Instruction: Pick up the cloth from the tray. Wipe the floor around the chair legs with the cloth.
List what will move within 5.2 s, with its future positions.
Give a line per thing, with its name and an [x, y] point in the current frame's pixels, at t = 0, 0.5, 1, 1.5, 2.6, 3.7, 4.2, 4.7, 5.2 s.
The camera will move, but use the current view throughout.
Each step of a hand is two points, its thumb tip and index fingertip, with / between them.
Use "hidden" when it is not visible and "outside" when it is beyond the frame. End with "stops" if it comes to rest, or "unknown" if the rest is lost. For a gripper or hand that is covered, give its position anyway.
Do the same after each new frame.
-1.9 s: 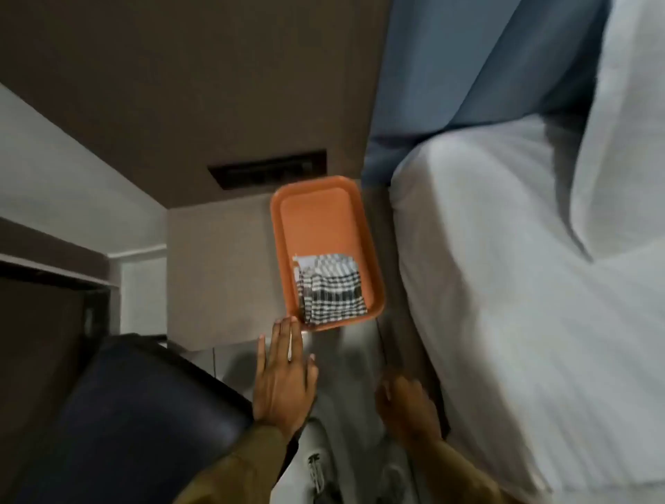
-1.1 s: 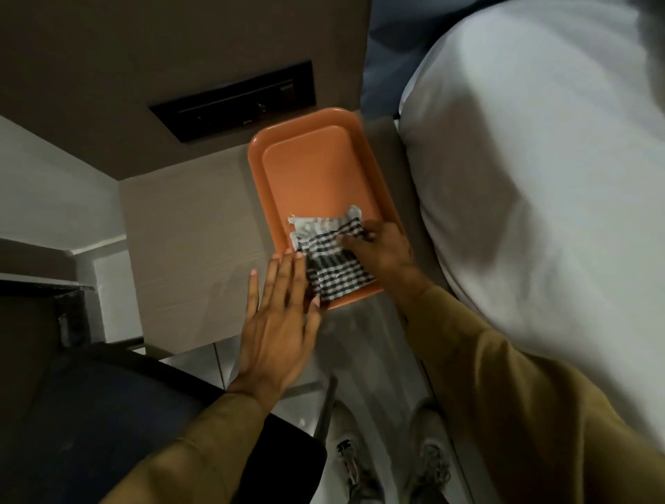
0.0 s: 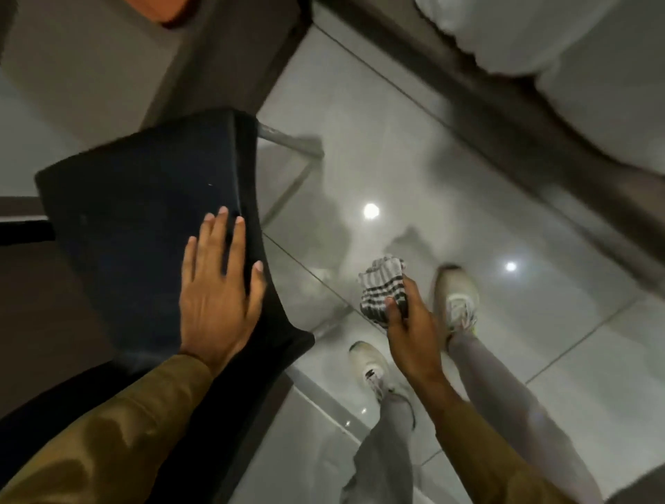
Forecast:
black and white checkered cloth: [381, 290] [323, 327] [331, 317] [334, 314] [329, 313] [333, 310] [332, 311] [323, 313] [319, 320]
left hand: [256, 262]/[234, 219] [274, 270]/[242, 235] [275, 268]/[243, 233] [275, 266]/[244, 232] [276, 265]/[249, 230] [273, 265]/[240, 231] stops
right hand: [392, 298]/[393, 275] [325, 330]/[319, 317] [338, 311]/[329, 303] [335, 310]/[333, 300] [335, 305]/[327, 300] [336, 303]/[332, 299] [334, 308]/[328, 301] [328, 328]/[324, 308] [329, 315]/[325, 308]

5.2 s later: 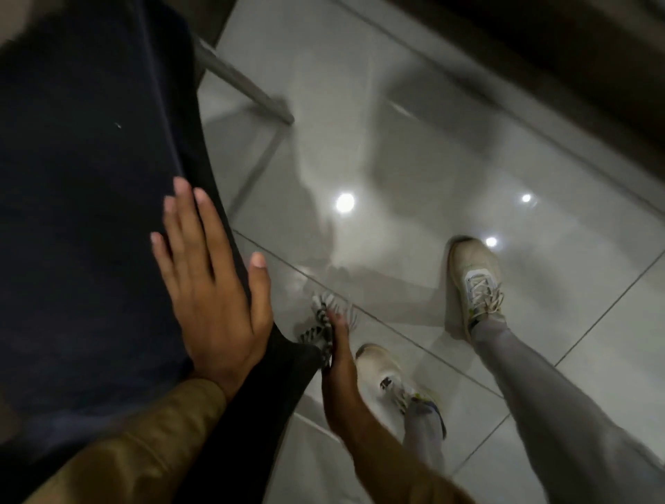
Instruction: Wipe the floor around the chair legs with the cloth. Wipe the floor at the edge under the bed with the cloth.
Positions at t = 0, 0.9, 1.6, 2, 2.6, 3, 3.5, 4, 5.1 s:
black and white checkered cloth: [324, 326] [359, 129] outside [206, 4] [248, 53] [239, 47] [196, 8] [239, 53] [248, 61]
left hand: [247, 251]/[190, 201] outside outside outside outside outside outside outside outside
right hand: [336, 316]/[327, 308] [370, 127]/[355, 130] outside outside/[209, 9] [256, 33]/[237, 48] [241, 32]/[245, 49] [208, 13]/[206, 15] [248, 50]/[243, 55] [240, 36]/[241, 59]

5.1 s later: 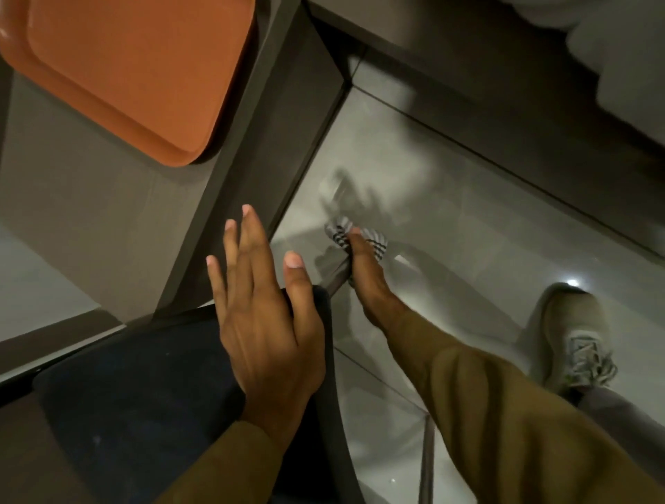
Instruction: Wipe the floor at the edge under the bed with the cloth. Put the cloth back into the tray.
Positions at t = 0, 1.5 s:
black and white checkered cloth: [356, 240] outside
left hand: [288, 262]/[252, 210] [180, 32]/[50, 27]
right hand: [354, 228]/[347, 229] outside

